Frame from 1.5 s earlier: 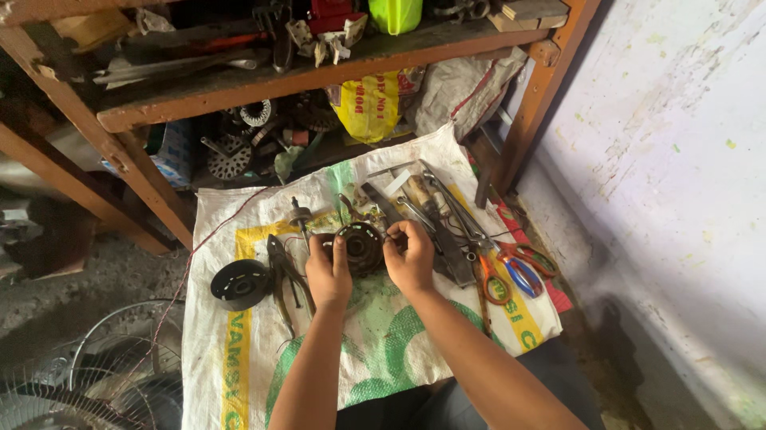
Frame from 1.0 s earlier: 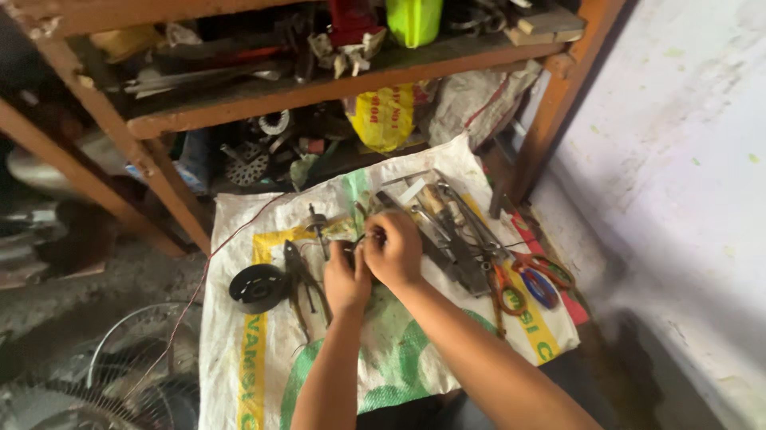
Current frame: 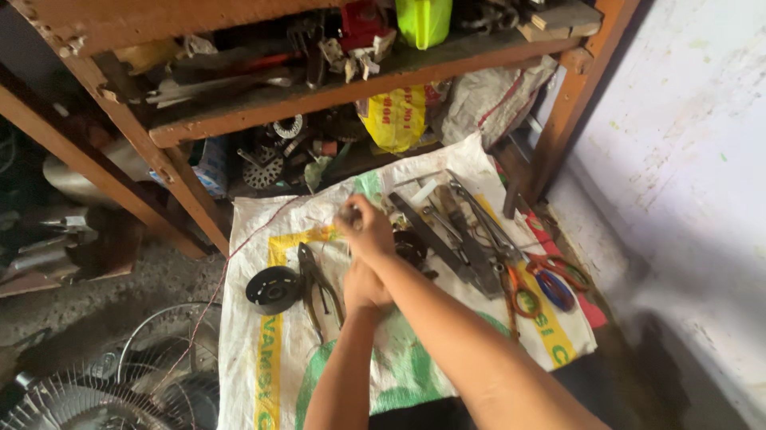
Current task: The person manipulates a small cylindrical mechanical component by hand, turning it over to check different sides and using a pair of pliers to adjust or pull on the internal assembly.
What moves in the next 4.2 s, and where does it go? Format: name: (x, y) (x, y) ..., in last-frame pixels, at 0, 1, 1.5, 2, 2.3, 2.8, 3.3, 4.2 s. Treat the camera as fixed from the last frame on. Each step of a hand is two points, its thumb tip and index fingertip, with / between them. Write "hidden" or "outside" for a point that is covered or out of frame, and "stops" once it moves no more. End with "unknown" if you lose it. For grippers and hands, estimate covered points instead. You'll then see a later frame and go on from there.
dark round motor stator housing: (407, 250) (379, 244) (384, 254) (383, 253) (387, 254) (373, 249) (379, 248) (389, 256)
metal rotor with shaft: (349, 217) (413, 237) (415, 233) (419, 231) (422, 229) (423, 237) (407, 241) (403, 240)
left hand: (402, 275)/(385, 255) (378, 265)/(354, 232) (376, 256)/(369, 251) (382, 251)/(322, 229) (407, 276)/(363, 227) (387, 268)/(351, 230) (386, 268)/(357, 223) (404, 277)/(388, 236)
right hand: (333, 218)/(344, 207) (424, 250)/(408, 225) (426, 247)/(418, 225) (427, 243)/(423, 222) (426, 240)/(422, 220) (409, 243)/(411, 232) (406, 243)/(403, 231) (396, 248)/(401, 233)

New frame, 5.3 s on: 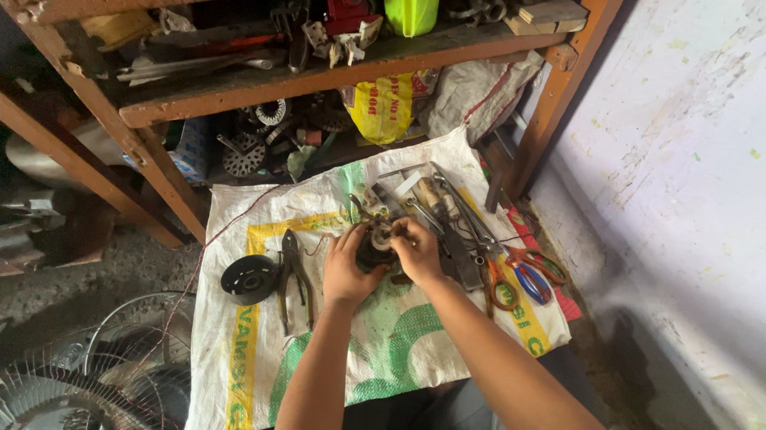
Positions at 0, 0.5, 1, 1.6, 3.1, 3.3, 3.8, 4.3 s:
dark round motor stator housing: (373, 248) (375, 248) (375, 247) (376, 248) (360, 243) stops
metal rotor with shaft: (382, 235) (383, 231) (381, 233) (391, 225) (380, 211) stops
small dark sandpaper strip: (401, 279) (401, 279) (401, 279) (401, 279) (407, 243) (384, 237) hidden hidden
left hand: (385, 266)/(364, 224) (388, 267)/(366, 223) (387, 268)/(365, 224) (387, 268)/(364, 226) (336, 242)/(342, 247) (371, 249)/(345, 249) (374, 251)/(355, 256) (362, 248)/(355, 249)
right hand: (394, 238)/(393, 232) (397, 233)/(393, 226) (395, 236)/(392, 229) (406, 227)/(409, 220) (402, 249)/(404, 233) (374, 237)/(375, 226) (365, 217)/(365, 211) (354, 253)/(348, 246)

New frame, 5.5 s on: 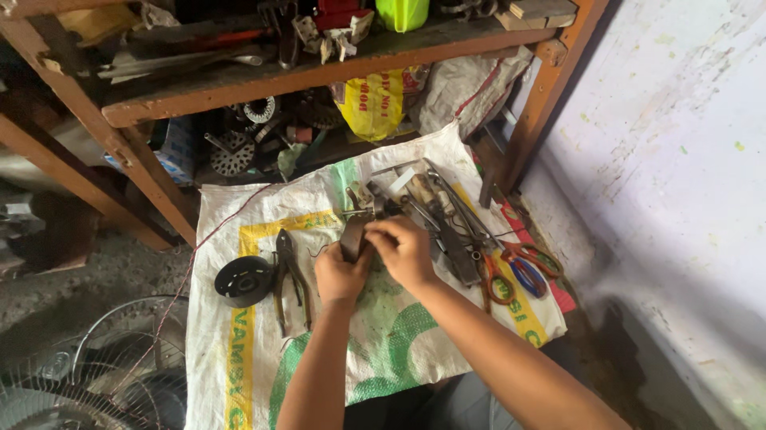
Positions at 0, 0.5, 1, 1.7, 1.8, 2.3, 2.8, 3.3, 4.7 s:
small dark sandpaper strip: hidden (385, 224) (387, 230) hidden hidden hidden hidden (387, 232) (404, 227)
left hand: (370, 246)/(352, 255) (367, 243)/(342, 222) (374, 253)/(355, 227) (369, 256)/(359, 232) (364, 248)/(356, 233) (371, 254)/(356, 234) (373, 251)/(353, 230) stops
right hand: (372, 232)/(371, 224) (385, 225)/(382, 213) (392, 233)/(382, 212) (379, 235)/(370, 233) (368, 249)/(356, 249) (379, 230)/(377, 215) (381, 229)/(376, 221) (384, 240)/(392, 209) (409, 224)/(413, 217)

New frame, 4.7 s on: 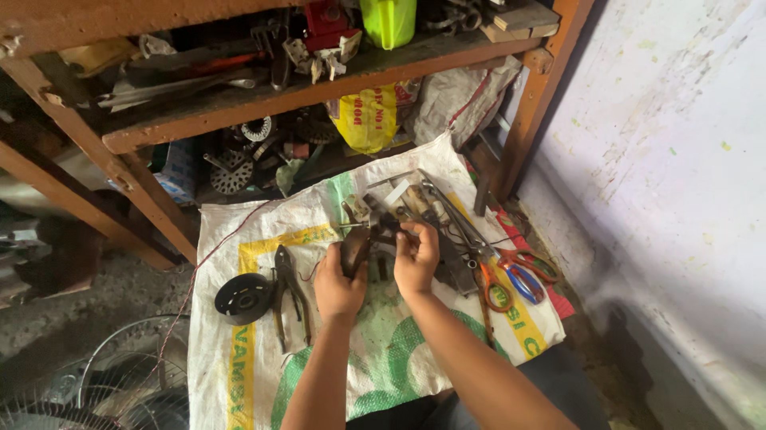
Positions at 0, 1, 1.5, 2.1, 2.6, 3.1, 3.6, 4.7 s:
right hand: (401, 235)/(405, 227) (382, 243)/(379, 229) (356, 256)/(347, 246) (360, 252)/(353, 245) (356, 256)/(351, 246) (361, 249)/(359, 244) (360, 249)/(356, 243) (349, 251)/(340, 243)

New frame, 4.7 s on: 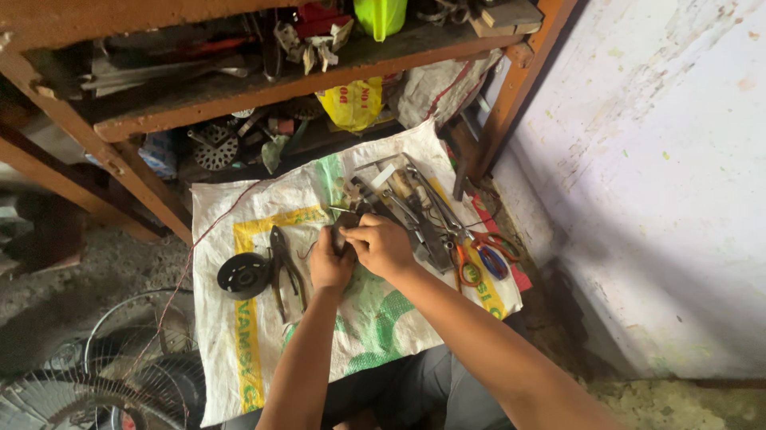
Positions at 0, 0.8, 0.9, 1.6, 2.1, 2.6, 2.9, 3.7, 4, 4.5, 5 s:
left hand: (354, 245)/(336, 233) (351, 245)/(339, 232) (349, 246)/(338, 230) (352, 245)/(333, 230) (353, 246)/(335, 231) (363, 257)/(344, 196) (365, 252)/(340, 221) (365, 248)/(339, 225) (350, 233)/(335, 224) (363, 250)/(341, 227) (370, 249)/(342, 214)
right hand: (350, 238)/(343, 231) (348, 250)/(344, 241) (346, 248)/(346, 237) (341, 223)/(346, 220) (342, 227)/(345, 222) (350, 231)/(344, 224) (351, 226)/(345, 218) (343, 214)/(339, 210) (346, 223)/(341, 218) (346, 218)/(341, 212) (343, 211)/(340, 211)

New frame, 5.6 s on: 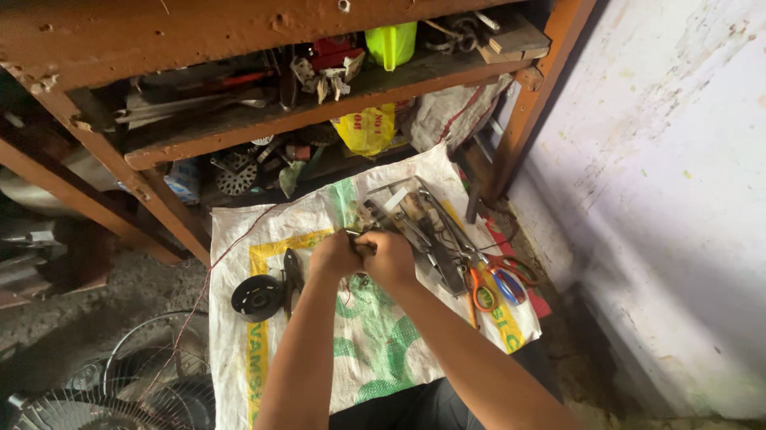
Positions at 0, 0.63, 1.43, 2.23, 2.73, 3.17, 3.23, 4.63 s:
left hand: (369, 260)/(348, 243) (383, 281)/(351, 249) (380, 276)/(358, 242) (380, 276)/(352, 243) (377, 271)/(352, 239) (368, 260)/(350, 243) (365, 260)/(350, 244) (385, 272)/(359, 245)
right hand: (361, 246)/(357, 240) (354, 231)/(355, 228) (355, 231)/(354, 228) (359, 237)/(358, 235) (352, 231)/(351, 229) (361, 246)/(357, 240) (363, 252)/(358, 244) (357, 227)/(355, 227)

